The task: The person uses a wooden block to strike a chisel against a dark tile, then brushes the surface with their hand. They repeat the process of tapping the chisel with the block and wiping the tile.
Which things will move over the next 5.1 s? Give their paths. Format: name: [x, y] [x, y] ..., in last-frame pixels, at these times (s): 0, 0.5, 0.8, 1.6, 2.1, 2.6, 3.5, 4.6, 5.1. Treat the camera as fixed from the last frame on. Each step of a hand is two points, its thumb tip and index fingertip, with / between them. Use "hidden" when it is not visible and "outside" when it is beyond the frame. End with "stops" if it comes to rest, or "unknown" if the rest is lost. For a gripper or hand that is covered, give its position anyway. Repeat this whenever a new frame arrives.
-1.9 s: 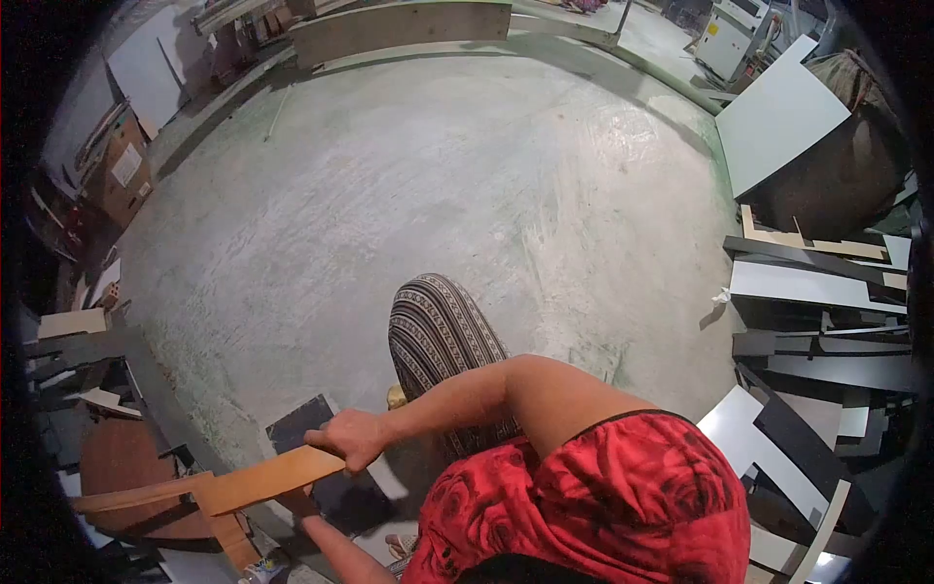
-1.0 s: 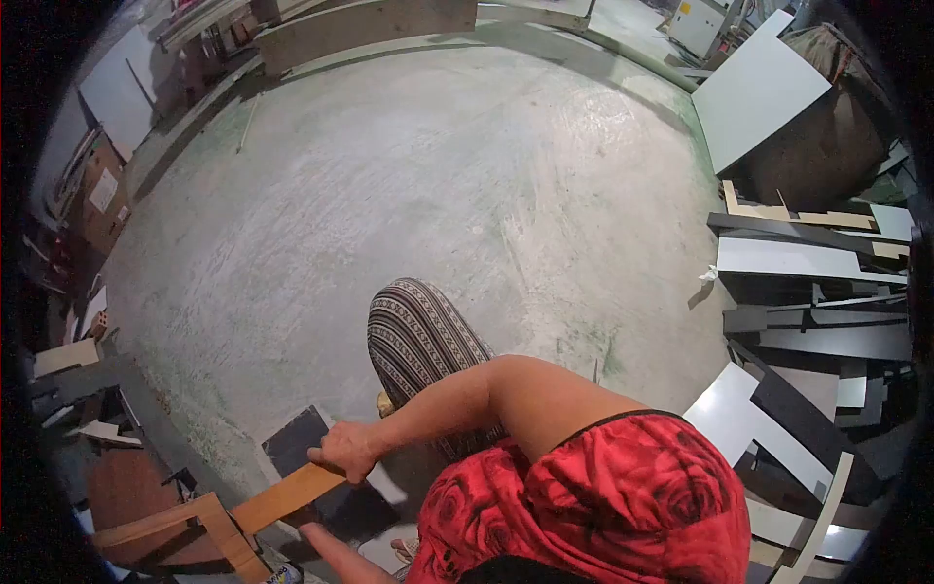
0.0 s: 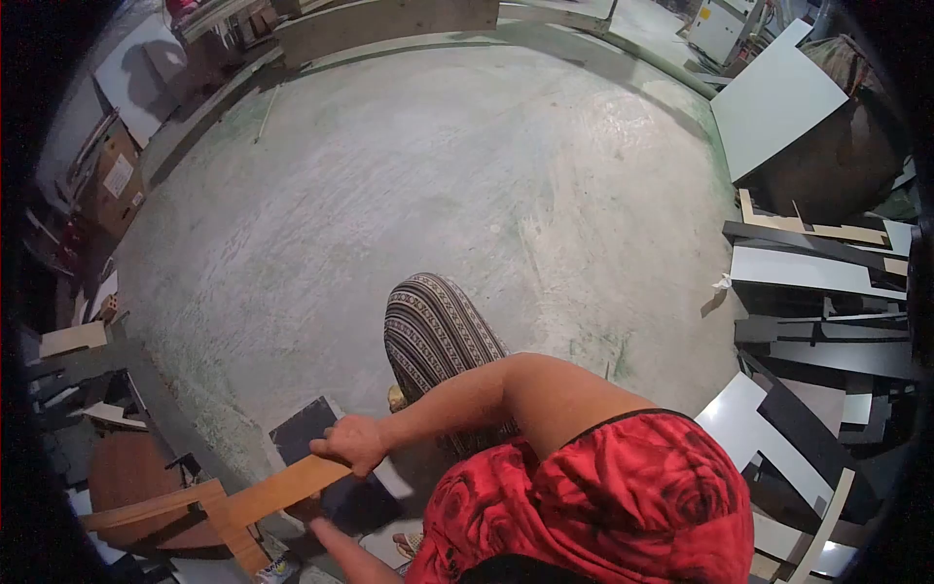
wooden block: [289, 488] [294, 482] [295, 481] [275, 486] [261, 482] [271, 479] [278, 481] [273, 480] [270, 485]
right hand: [358, 471]/[324, 449] [365, 466]/[334, 447] [367, 469]/[327, 449] [355, 479]/[318, 453] [340, 476]/[310, 449] [348, 470]/[309, 443] [347, 469]/[318, 444] [344, 469]/[303, 439] [342, 473]/[302, 444]

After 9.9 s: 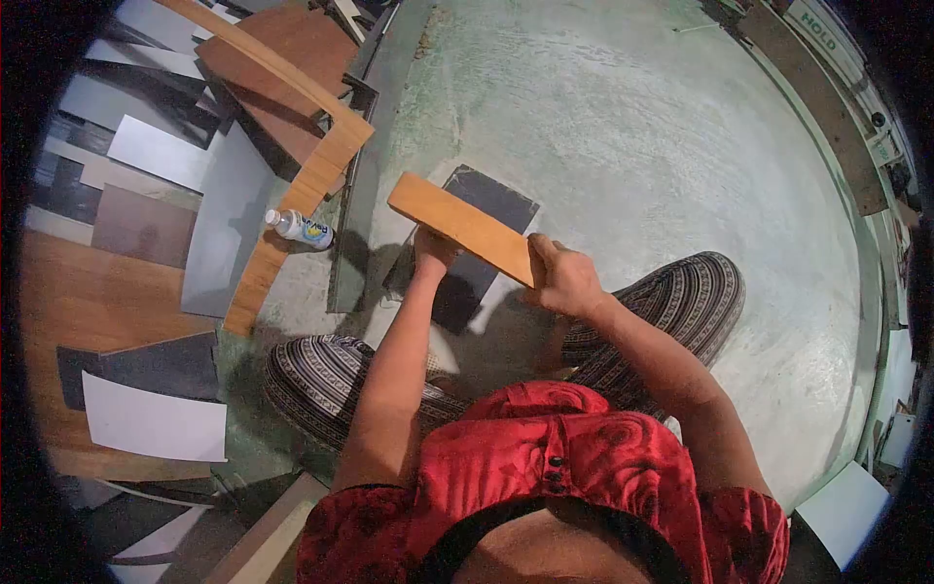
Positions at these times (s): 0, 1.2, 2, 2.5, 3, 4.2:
wooden block: [464, 226] [456, 211] [534, 203] [518, 210] [515, 195] [519, 232]
chisel with wooden handle: hidden [429, 227] [462, 223] [468, 272] [464, 265] [464, 265]
left hand: [436, 218]/[446, 214] [453, 224]/[452, 218] [470, 234]/[463, 218] [475, 282]/[483, 268] [548, 254]/[544, 235] [657, 398]/[650, 390]
right hand: [531, 299]/[535, 239] [523, 289]/[534, 242] [524, 250]/[544, 238] [518, 252]/[536, 245] [512, 268]/[517, 244] [531, 264]/[552, 250]

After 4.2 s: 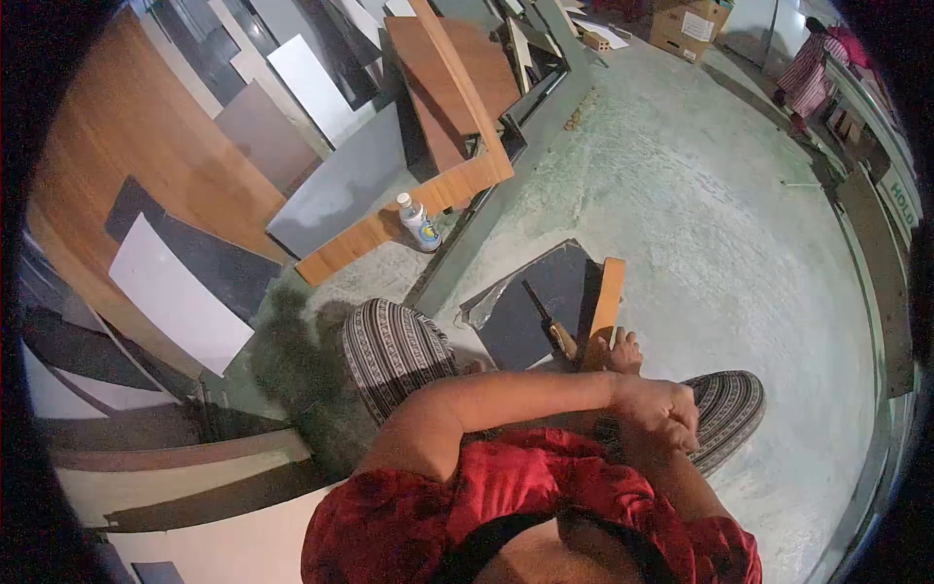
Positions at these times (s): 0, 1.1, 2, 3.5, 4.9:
wooden block: [606, 307] [652, 274] stops
left hand: [686, 452]/[678, 450] [741, 399]/[786, 308] [734, 391]/[786, 307] [713, 363]/[755, 302] [576, 189]/[592, 172]
right hand: [600, 339]/[621, 335] [693, 220]/[711, 219] [740, 302]/[756, 268] [696, 298]/[707, 268] [659, 245]/[669, 241]

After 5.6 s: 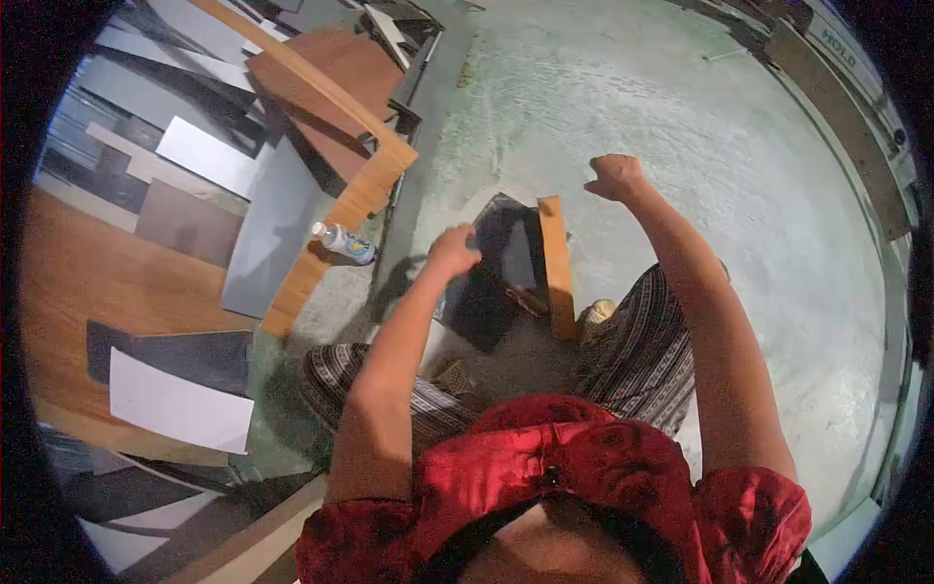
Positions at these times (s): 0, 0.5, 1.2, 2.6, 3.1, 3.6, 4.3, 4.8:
wooden block: [556, 266] [551, 249] [557, 241] [501, 241] [490, 236] [499, 246] [508, 241] [511, 236]
chisel with wooden handle: [518, 296] [495, 285] [516, 279] [464, 238] [473, 248] hidden hidden hidden
left hand: [478, 258]/[470, 233] [512, 314]/[525, 294] [512, 286]/[518, 267] [484, 229]/[484, 226] [490, 237]/[482, 231] [497, 244]/[490, 235] [475, 233]/[479, 222] [504, 247]/[494, 236]
right hand: [591, 187]/[600, 176] [544, 307]/[568, 282] [554, 286]/[571, 270] [549, 317]/[561, 264] [546, 318]/[559, 258] [559, 316]/[567, 268] [559, 314]/[572, 262] [562, 319]/[575, 265]

